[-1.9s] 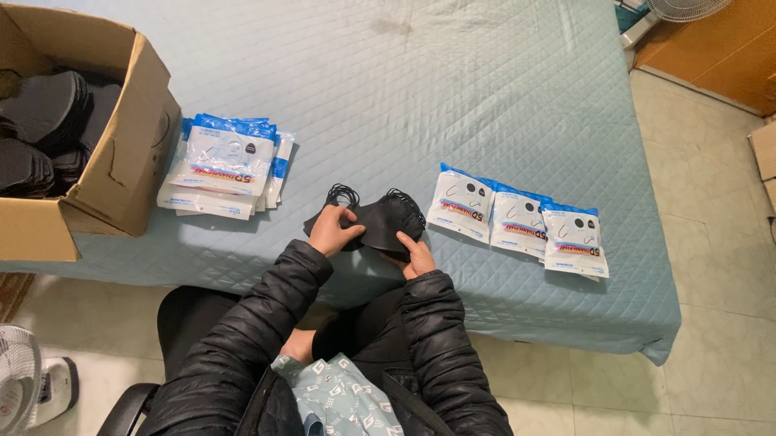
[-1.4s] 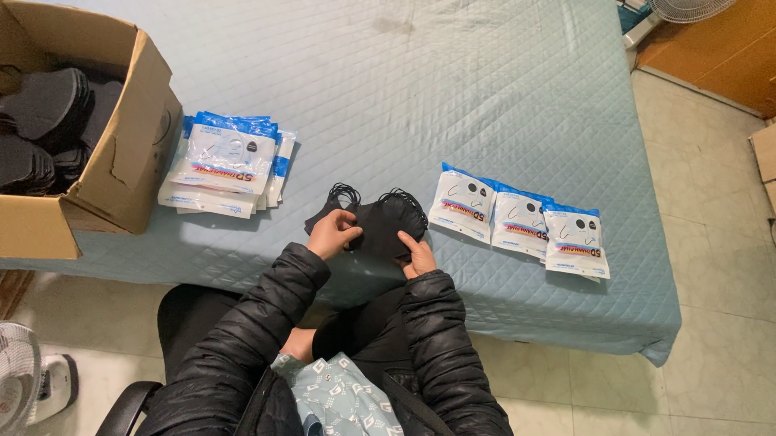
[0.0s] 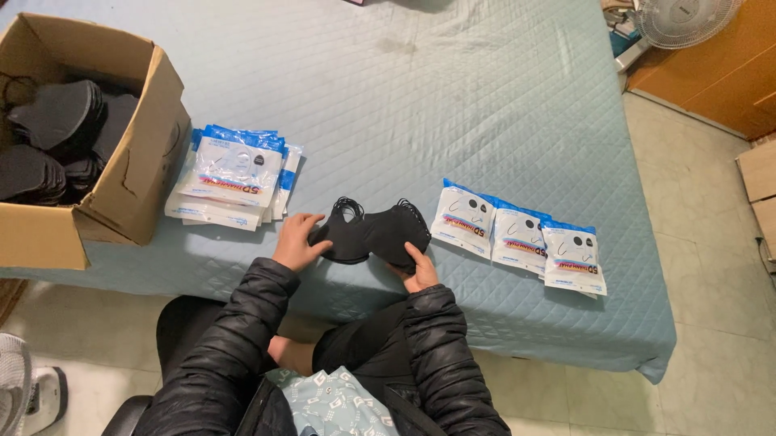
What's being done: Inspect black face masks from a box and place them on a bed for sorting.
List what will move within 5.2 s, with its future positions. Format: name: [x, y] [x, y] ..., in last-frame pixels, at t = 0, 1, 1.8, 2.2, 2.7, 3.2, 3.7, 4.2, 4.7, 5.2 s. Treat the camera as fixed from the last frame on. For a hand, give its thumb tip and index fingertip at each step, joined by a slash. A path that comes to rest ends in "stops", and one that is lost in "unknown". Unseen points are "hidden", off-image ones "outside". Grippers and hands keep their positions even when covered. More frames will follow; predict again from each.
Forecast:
stack of black face masks: [398, 235] [368, 239] [380, 235] [385, 236] [409, 230] [404, 232] [395, 234] [380, 240] [380, 242] [405, 234]
black face mask: hidden hidden hidden [376, 242] [348, 225] [339, 235] stops
black face mask: hidden hidden hidden hidden hidden hidden hidden hidden [369, 246] [346, 221]
left hand: [332, 243]/[323, 215] [334, 256]/[336, 221] [349, 238]/[343, 225] [345, 240]/[349, 233] [317, 228]/[318, 215] [313, 237]/[316, 226] [313, 237]/[317, 226] [346, 236]/[343, 221] [342, 246]/[344, 236] [322, 225]/[321, 211]
right hand: [405, 242]/[403, 238] [381, 246]/[384, 237] [389, 246]/[390, 236] [390, 242]/[390, 237] [412, 236]/[415, 235] [409, 239]/[407, 237] [402, 242]/[401, 237] [389, 248]/[391, 236] [385, 250]/[390, 234] [408, 238]/[410, 233]

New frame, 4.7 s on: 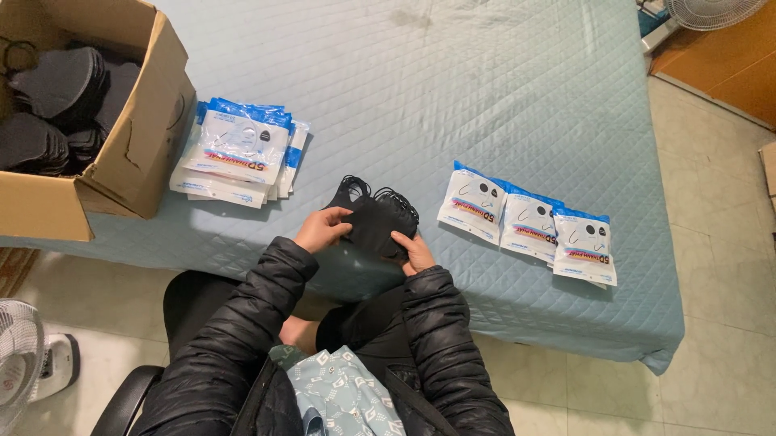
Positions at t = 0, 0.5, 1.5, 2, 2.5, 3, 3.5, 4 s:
stack of black face masks: [387, 224] [413, 216] [402, 218] [390, 220] [386, 221] [410, 218] stops
black face mask: [375, 225] [352, 198] [341, 213] [343, 212] [343, 212] [343, 212] hidden hidden
black face mask: hidden hidden hidden hidden [376, 220] [362, 204] [347, 213] [346, 214]
left hand: [348, 227]/[351, 216] [329, 205]/[328, 190] [326, 218]/[326, 202] [342, 214]/[341, 200] [352, 221]/[348, 210] [339, 208]/[340, 192] [321, 218]/[323, 203] [322, 218]/[324, 204]
right hand: [391, 232]/[397, 216] [415, 221]/[417, 216] [414, 223]/[408, 220] [396, 226]/[396, 215] [389, 231]/[392, 214] [410, 220]/[411, 214] [416, 220]/[416, 216] [417, 220]/[411, 217]

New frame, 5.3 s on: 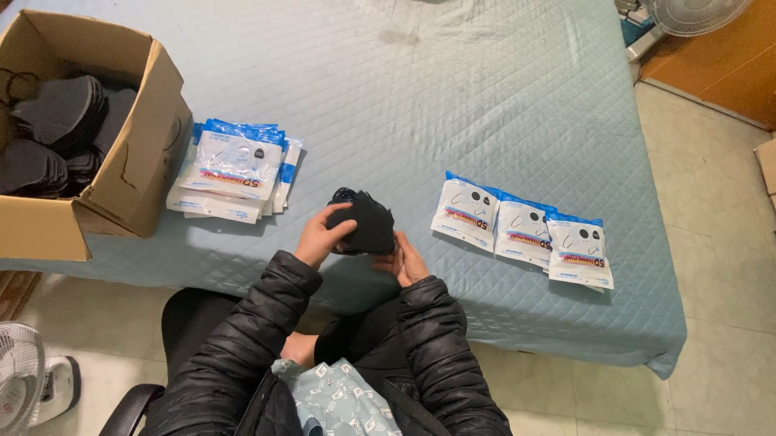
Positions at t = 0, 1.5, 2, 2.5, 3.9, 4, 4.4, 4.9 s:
stack of black face masks: [365, 225] [387, 241] [387, 244] [385, 242] [390, 234] [386, 236] [363, 243] [365, 245]
black face mask: hidden hidden hidden [372, 240] [341, 218] stops
left hand: [356, 224]/[351, 208] [359, 244]/[352, 218] [360, 250]/[352, 237] [345, 236]/[352, 226] [328, 232]/[319, 209] [340, 246]/[326, 205] [338, 254]/[336, 210] [337, 253]/[339, 219]
right hand: [399, 229]/[381, 229] [404, 231]/[383, 229] [400, 230]/[378, 231] [395, 235]/[385, 232] [402, 227]/[389, 229] [399, 228]/[385, 230] [381, 238]/[375, 232] [378, 240]/[375, 233]

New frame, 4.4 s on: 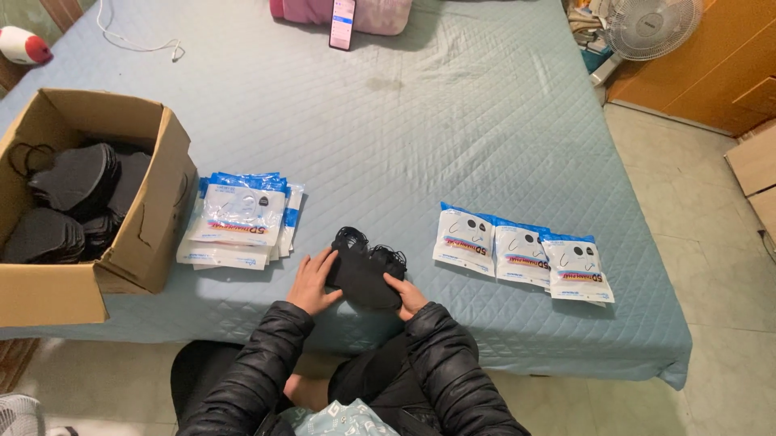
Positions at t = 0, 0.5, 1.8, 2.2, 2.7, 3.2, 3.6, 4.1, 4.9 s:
left hand: [342, 292]/[338, 249] [341, 291]/[341, 257] [340, 294]/[337, 263] stops
right hand: [383, 272]/[377, 267] [381, 275]/[376, 268] [382, 280]/[371, 282] [379, 283]/[374, 277] stops

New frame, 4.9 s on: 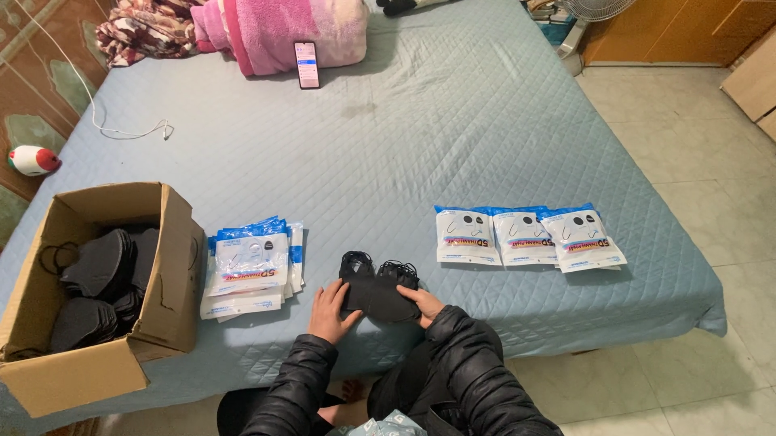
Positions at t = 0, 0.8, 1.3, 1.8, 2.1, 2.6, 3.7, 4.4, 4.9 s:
stack of black face masks: [383, 298] [399, 276] [393, 283] [408, 275] [412, 269] [401, 271] [386, 282] stops
black face mask: hidden hidden [368, 281] [342, 265] [331, 278] [320, 274] [296, 268] stops
left hand: [363, 310]/[349, 281] [357, 283]/[346, 260] [368, 288]/[359, 272] [342, 276]/[342, 270] [330, 292]/[330, 280] [330, 292]/[330, 280] [359, 287]/[350, 269] [359, 291]/[355, 277] [365, 297]/[356, 286]
right hand: [395, 288]/[391, 285] [409, 273]/[397, 272] [399, 280]/[393, 275] [408, 268]/[399, 268] [420, 263]/[413, 267] [415, 266]/[403, 267] [390, 281]/[383, 275] [394, 280]/[389, 270] [394, 281]/[389, 271]

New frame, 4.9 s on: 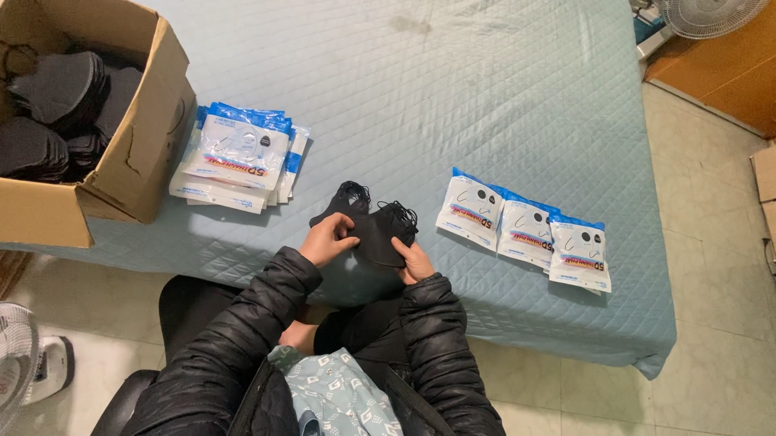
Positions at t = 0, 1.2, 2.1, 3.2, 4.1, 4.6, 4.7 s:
stack of black face masks: [384, 236] [408, 222] [406, 222] [384, 234] [410, 227] stops
black face mask: [376, 236] [350, 210] [346, 221] [347, 204] hidden hidden hidden
black face mask: hidden hidden hidden [370, 233] [346, 221] stops
left hand: [357, 240]/[352, 226] [322, 211]/[325, 200] [315, 217]/[319, 207] [342, 222]/[343, 212] [318, 219]/[319, 209] stops
right hand: [392, 235]/[390, 223] [417, 227]/[418, 220] [416, 229]/[415, 222] [389, 240]/[390, 224] [411, 230]/[415, 221] stops

